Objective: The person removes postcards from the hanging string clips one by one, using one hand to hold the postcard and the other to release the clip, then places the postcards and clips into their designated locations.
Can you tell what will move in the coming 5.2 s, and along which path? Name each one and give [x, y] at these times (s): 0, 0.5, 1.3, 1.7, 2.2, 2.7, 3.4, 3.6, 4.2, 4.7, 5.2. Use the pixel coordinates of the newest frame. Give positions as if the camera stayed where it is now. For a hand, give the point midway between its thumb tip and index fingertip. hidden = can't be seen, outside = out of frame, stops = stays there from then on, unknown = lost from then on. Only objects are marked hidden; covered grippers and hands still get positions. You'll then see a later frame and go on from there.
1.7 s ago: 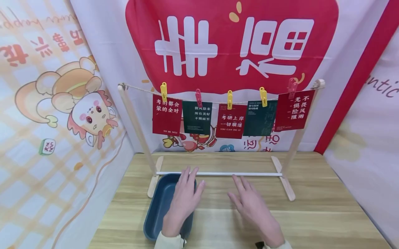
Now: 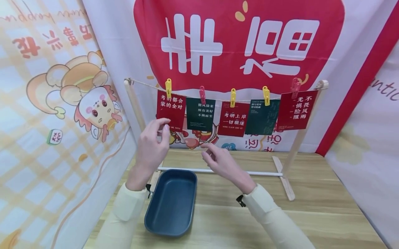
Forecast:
red postcard with white text: [171, 111] [171, 111] [171, 111] [171, 111] [170, 113] [169, 114] [168, 114] [169, 114] [170, 124] [179, 142] [204, 155]
yellow plastic clip: [168, 89] [168, 89] [168, 89] [168, 89] [168, 85] [168, 90] [169, 88] [168, 88] [166, 85] [161, 81] [157, 102]
left hand: [167, 124] [167, 108] [161, 84] [165, 79] [169, 87] [169, 88] [169, 85] [169, 85] [164, 79] [158, 78] [154, 106]
right hand: [197, 151] [191, 140] [184, 126] [182, 124] [178, 121] [176, 121] [174, 121] [174, 122] [176, 131] [187, 146] [209, 156]

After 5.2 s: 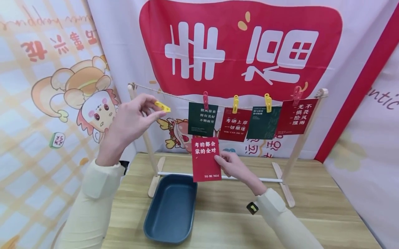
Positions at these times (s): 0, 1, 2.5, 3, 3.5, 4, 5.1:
red postcard with white text: [206, 159] [236, 184] [256, 218] [257, 218] stops
yellow plastic clip: [162, 107] [166, 158] [185, 188] [184, 191] [185, 194] stops
left hand: [158, 110] [161, 159] [183, 188] [182, 191] [179, 195] [178, 195] [179, 178]
right hand: [211, 161] [239, 185] [260, 219] [259, 220] [261, 221] [263, 224] [264, 194]

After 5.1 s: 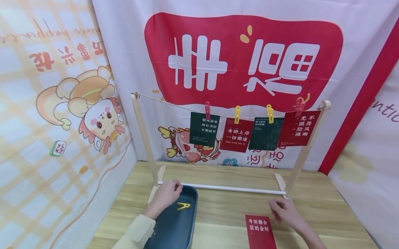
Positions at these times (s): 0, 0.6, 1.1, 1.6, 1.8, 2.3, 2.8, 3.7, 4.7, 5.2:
left hand: [179, 187] [181, 175] [186, 165] [186, 155] [184, 152] [186, 135] [195, 119] [206, 106] [211, 107] [210, 110]
right hand: [267, 206] [256, 190] [247, 176] [236, 162] [232, 156] [225, 146] [217, 141] [208, 139] [205, 139] [204, 141]

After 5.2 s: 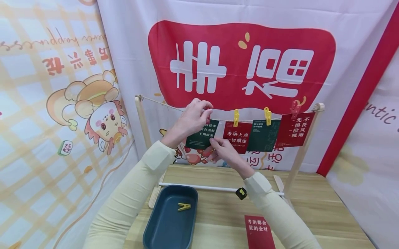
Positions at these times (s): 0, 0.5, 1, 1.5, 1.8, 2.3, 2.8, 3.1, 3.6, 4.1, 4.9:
dark green postcard: [202, 135] [203, 138] [204, 141] [205, 146] [205, 149] [209, 151] [214, 156] [219, 159] [231, 170] [238, 178] [246, 197]
pinkish-red plastic clip: [208, 116] [210, 114] [211, 110] [208, 110] [208, 111] [209, 110] [212, 116] [213, 114] [209, 106] [202, 116] [187, 149]
left hand: [210, 111] [212, 109] [210, 104] [207, 105] [208, 107] [210, 105] [216, 113] [217, 110] [209, 104] [199, 116] [181, 153]
right hand: [204, 141] [205, 145] [207, 149] [209, 154] [209, 156] [212, 157] [217, 162] [222, 165] [234, 178] [243, 188] [253, 208]

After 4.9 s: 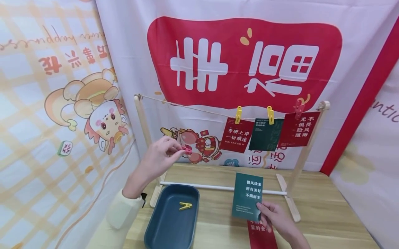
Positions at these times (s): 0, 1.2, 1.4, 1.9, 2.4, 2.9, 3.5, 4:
dark green postcard: [247, 197] [257, 225] [259, 228] [260, 232] stops
pinkish-red plastic clip: [187, 149] [182, 200] [183, 203] [182, 209] [185, 211] [185, 208] [183, 211] [183, 213]
left hand: [181, 154] [178, 197] [179, 199] [178, 205] [181, 206] [183, 206] [177, 209] [174, 213]
right hand: [254, 209] [262, 234] [261, 234] [264, 239] [270, 242] stops

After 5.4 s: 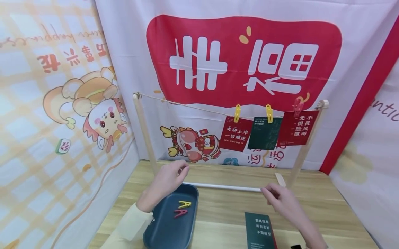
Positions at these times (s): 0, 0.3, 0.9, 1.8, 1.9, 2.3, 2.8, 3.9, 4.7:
left hand: [186, 169] [190, 156] [198, 132] [213, 112] [216, 112] [229, 111] [236, 112] stops
right hand: [258, 191] [256, 178] [249, 155] [244, 145] [243, 145] [240, 144] [239, 145] [234, 146] [233, 149]

